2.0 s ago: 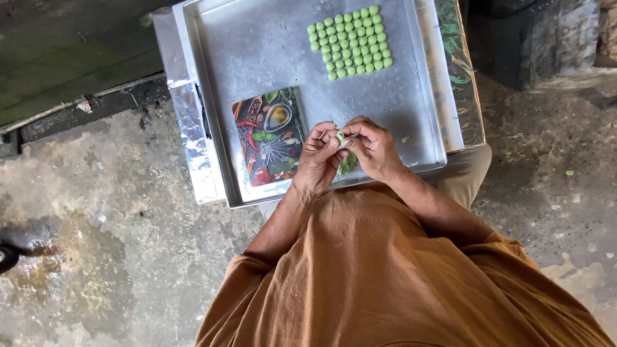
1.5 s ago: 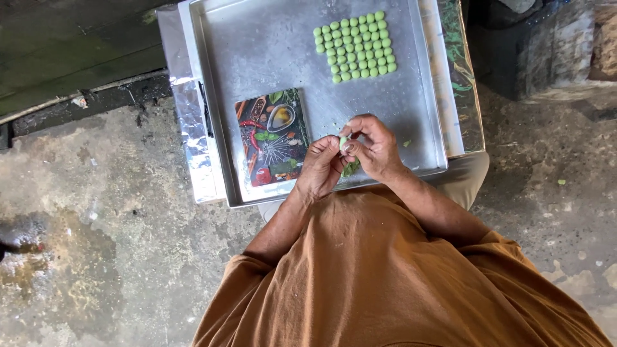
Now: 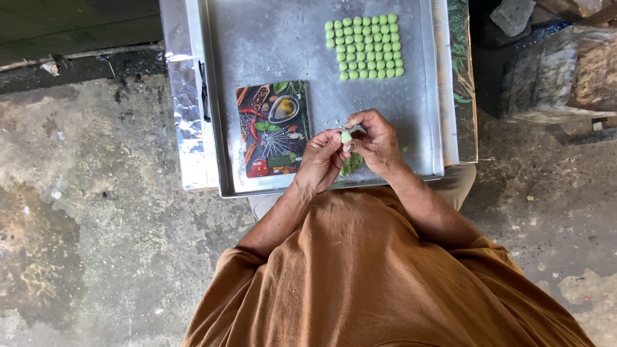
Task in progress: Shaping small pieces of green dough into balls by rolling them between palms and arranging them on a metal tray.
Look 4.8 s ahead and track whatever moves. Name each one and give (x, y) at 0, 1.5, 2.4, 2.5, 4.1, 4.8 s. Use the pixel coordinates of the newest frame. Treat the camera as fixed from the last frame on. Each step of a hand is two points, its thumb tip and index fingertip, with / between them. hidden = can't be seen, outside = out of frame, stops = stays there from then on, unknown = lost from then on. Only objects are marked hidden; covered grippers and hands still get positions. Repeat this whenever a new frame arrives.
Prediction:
left hand: (339, 137)/(344, 135) (346, 131)/(354, 128) (339, 135)/(348, 126) (341, 134)/(344, 127) (324, 121)/(341, 103) (297, 123)/(335, 98)
right hand: (345, 142)/(354, 125) (352, 131)/(354, 132) (341, 141)/(348, 139) (343, 138)/(353, 129) (342, 133)/(343, 131) (342, 105)/(330, 76)

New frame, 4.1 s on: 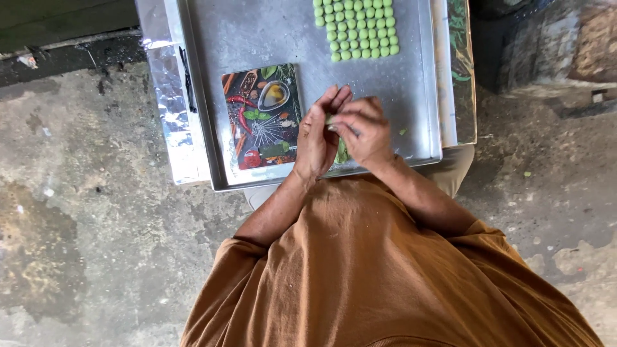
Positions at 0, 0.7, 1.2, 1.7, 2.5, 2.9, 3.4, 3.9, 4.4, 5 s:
left hand: (314, 107)/(332, 86) (285, 112)/(324, 82) (281, 133)/(307, 62) (308, 159)/(327, 76) (268, 135)/(290, 68) (292, 132)/(309, 77) (325, 135)/(327, 83) (321, 139)/(333, 86) (302, 134)/(329, 73) (269, 133)/(291, 74)
right hand: (335, 118)/(336, 116) (333, 88)/(319, 58) (322, 190)/(306, 116) (329, 140)/(341, 77) (316, 178)/(319, 113) (317, 157)/(332, 75) (327, 155)/(343, 84) (343, 155)/(367, 66) (327, 149)/(342, 88) (319, 147)/(333, 64)

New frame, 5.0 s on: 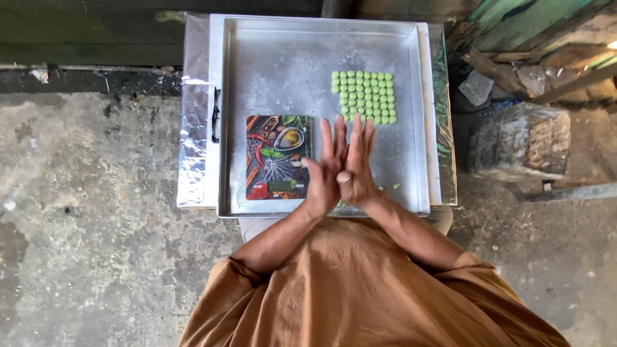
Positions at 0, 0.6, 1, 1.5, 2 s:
left hand: (304, 160)/(326, 118) (322, 158)/(338, 117) (332, 155)/(348, 113) (329, 160)/(342, 114) (325, 163)/(334, 119)
right hand: (342, 179)/(360, 116) (343, 198)/(356, 144) (366, 205)/(382, 137) (348, 209)/(367, 133) (348, 212)/(356, 131)

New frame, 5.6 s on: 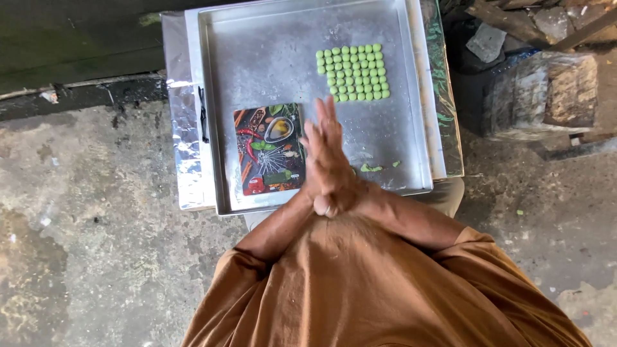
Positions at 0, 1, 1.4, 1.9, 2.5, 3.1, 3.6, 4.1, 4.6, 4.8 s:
small green dough ball: hidden (323, 140) (336, 113) (323, 74) (320, 78) hidden hidden hidden hidden hidden
large green dough lump: hidden (335, 176) (335, 176) (335, 176) (335, 176) (337, 156) (342, 138) (339, 142) (337, 152) (340, 149)
left hand: (299, 125)/(318, 93) (278, 117)/(310, 89) (255, 134)/(282, 104) (239, 157)/(256, 127) (296, 159)/(305, 145) (342, 166)/(338, 143) (345, 151)/(336, 126) (351, 159)/(341, 130) (347, 153)/(342, 136) (345, 152)/(344, 138)
right hand: (315, 174)/(316, 113) (322, 147)/(322, 129) (336, 113)/(336, 108) (323, 80)/(324, 75) (344, 89)/(338, 87) (351, 164)/(345, 150) (353, 133)/(349, 127) (353, 139)/(348, 140) (349, 144)/(345, 137) (356, 139)/(353, 132)

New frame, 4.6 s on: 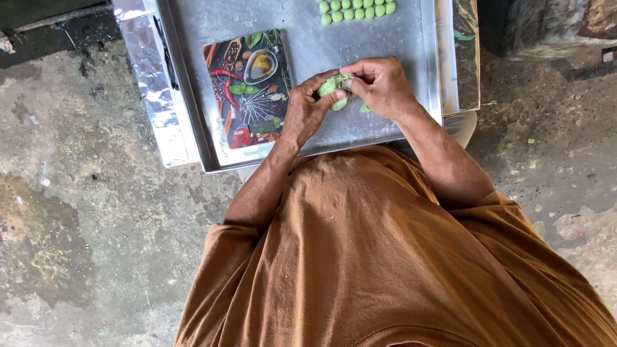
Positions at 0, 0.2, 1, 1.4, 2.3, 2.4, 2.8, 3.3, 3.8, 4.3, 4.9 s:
small green dough piece: (346, 78) (351, 72) (348, 79) (351, 80) (314, 77) (280, 73) (241, 112) (261, 98) (310, 95) (250, 81) (294, 87)
left hand: (345, 93)/(340, 70) (344, 90)/(342, 72) (341, 79)/(344, 71) (341, 86)/(344, 81) (310, 84)/(311, 78) (283, 83)/(283, 76) (188, 84)/(180, 67) (261, 99)/(257, 93) (311, 98)/(313, 90) (229, 77)/(220, 57) (290, 95)/(284, 97)
right hand: (348, 80)/(343, 71) (356, 73)/(352, 64) (348, 83)/(348, 71) (346, 86)/(345, 76) (334, 76)/(328, 68) (340, 68)/(334, 64) (381, 47)/(375, 42) (343, 69)/(338, 64) (319, 94)/(316, 90) (349, 83)/(340, 76) (317, 96)/(311, 86)

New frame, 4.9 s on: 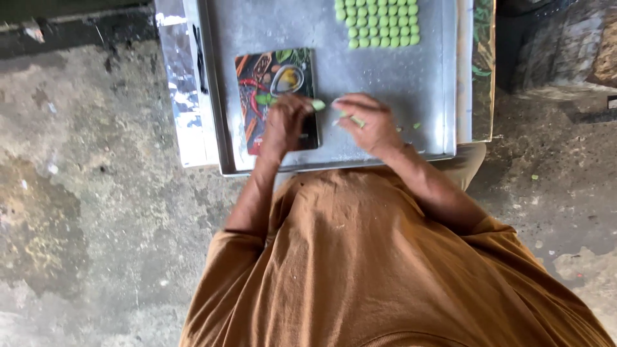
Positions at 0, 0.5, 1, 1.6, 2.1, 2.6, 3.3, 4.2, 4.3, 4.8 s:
small green dough piece: (317, 105) (355, 113) (351, 120) (346, 114) (345, 121) (358, 117) (360, 118) (345, 116) stops
left hand: (312, 112)/(306, 113) (351, 117)/(355, 107) (347, 117)/(345, 116) (343, 119)/(348, 117) (350, 124)/(353, 118) (355, 124)/(359, 105) (362, 124)/(360, 108) (338, 118)/(339, 113) (338, 117)/(340, 114) (340, 117)/(343, 107)
right hand: (338, 116)/(334, 106) (358, 111)/(356, 107) (351, 118)/(350, 113) (350, 113)/(352, 107) (352, 114)/(351, 126) (365, 114)/(363, 106) (363, 118)/(357, 109) (353, 118)/(353, 110) (353, 115)/(353, 108) (350, 114)/(345, 111)

